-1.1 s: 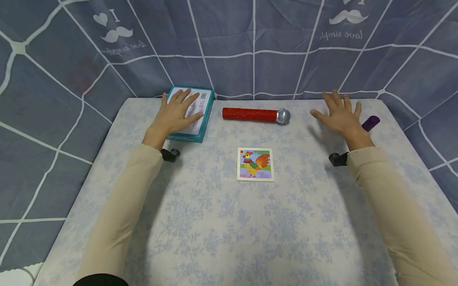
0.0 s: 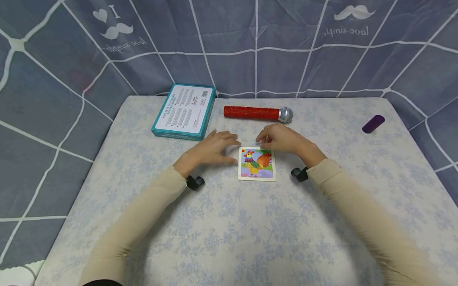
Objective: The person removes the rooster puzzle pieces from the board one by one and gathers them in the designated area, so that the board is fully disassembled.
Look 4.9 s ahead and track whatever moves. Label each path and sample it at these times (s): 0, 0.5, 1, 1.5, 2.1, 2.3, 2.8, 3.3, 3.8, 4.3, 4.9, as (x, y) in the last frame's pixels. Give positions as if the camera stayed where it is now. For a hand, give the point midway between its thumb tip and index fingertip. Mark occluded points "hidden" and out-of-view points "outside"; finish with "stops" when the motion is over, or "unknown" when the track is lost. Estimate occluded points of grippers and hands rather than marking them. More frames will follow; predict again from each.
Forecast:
left hand: (237, 154) (239, 157) (239, 157) (239, 157) (239, 159) (238, 159) (236, 159) (238, 180) unknown
right hand: (257, 145) (244, 154) (243, 155) (243, 156) (244, 156) (244, 156) (244, 155) (244, 156) (247, 158) stops

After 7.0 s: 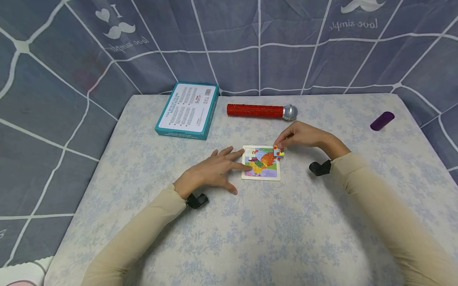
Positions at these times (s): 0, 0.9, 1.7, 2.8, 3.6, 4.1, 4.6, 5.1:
puzzle piece with red sun and rooster head: (278, 151) (292, 151) stops
light blue sky puzzle piece: (260, 153) (260, 153) (260, 153) (260, 153) (259, 153) (260, 151) (283, 150) (307, 152)
right hand: (275, 145) (288, 146) (288, 145) (256, 152) (257, 148) (258, 146) (280, 143) (303, 145)

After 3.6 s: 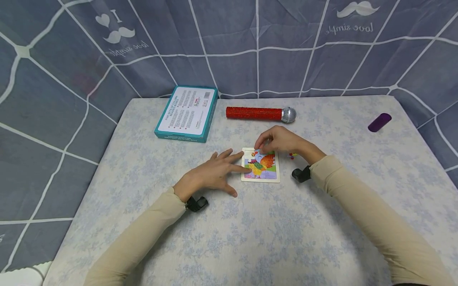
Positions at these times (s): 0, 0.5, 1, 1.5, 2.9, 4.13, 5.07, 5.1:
light blue sky puzzle piece: (258, 155) (259, 153) (283, 152) (306, 154) stops
green and red tail corner puzzle piece: (270, 157) (270, 157) (270, 157) (270, 157) (270, 157) (270, 155) (302, 153) (306, 153)
right hand: (256, 150) (257, 148) (279, 145) (301, 147) (291, 144) (268, 151) (299, 146) (301, 146)

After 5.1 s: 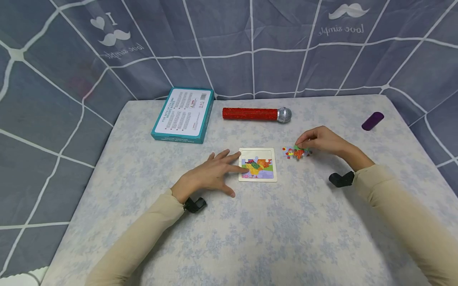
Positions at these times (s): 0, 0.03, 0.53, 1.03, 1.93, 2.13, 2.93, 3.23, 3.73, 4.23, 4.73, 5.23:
green and red tail corner puzzle piece: (298, 152) (302, 152) (320, 153) (321, 152) hidden hidden (320, 152) stops
purple, green and yellow puzzle piece: (247, 164) (247, 164) (247, 164) (247, 164) (247, 164) (247, 164) (247, 164) (247, 164) (247, 164) (248, 164) (251, 164) (285, 164)
right hand: (295, 145) (297, 145) (316, 147) (316, 147) (293, 143) (277, 148) (248, 163) (248, 163) (248, 163) (249, 162) (251, 160) (286, 159)

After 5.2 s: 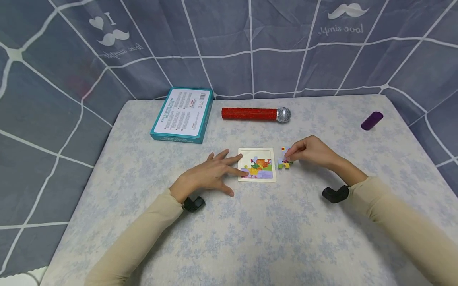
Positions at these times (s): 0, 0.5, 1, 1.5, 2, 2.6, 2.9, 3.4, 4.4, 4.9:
green rooster wing puzzle piece: (256, 164) (256, 164) (256, 164) (256, 164) (256, 164) (256, 164) (257, 164) (259, 163) (306, 165) (305, 166)
right hand: (285, 159) (290, 162) (290, 163) (291, 160) (270, 154) (258, 163) (259, 162) (261, 160) (307, 162) (306, 163)

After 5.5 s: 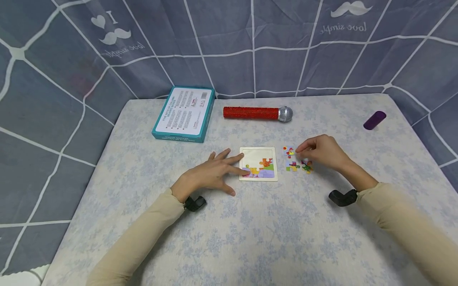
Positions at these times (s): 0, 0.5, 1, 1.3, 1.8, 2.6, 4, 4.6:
orange and green edge puzzle piece: (267, 164) (267, 164) (267, 164) (267, 163) (269, 162) (320, 165) hidden (323, 166)
right hand: (297, 154) (272, 159) (270, 162) (270, 160) (272, 157) (323, 160) (305, 156) (252, 169)

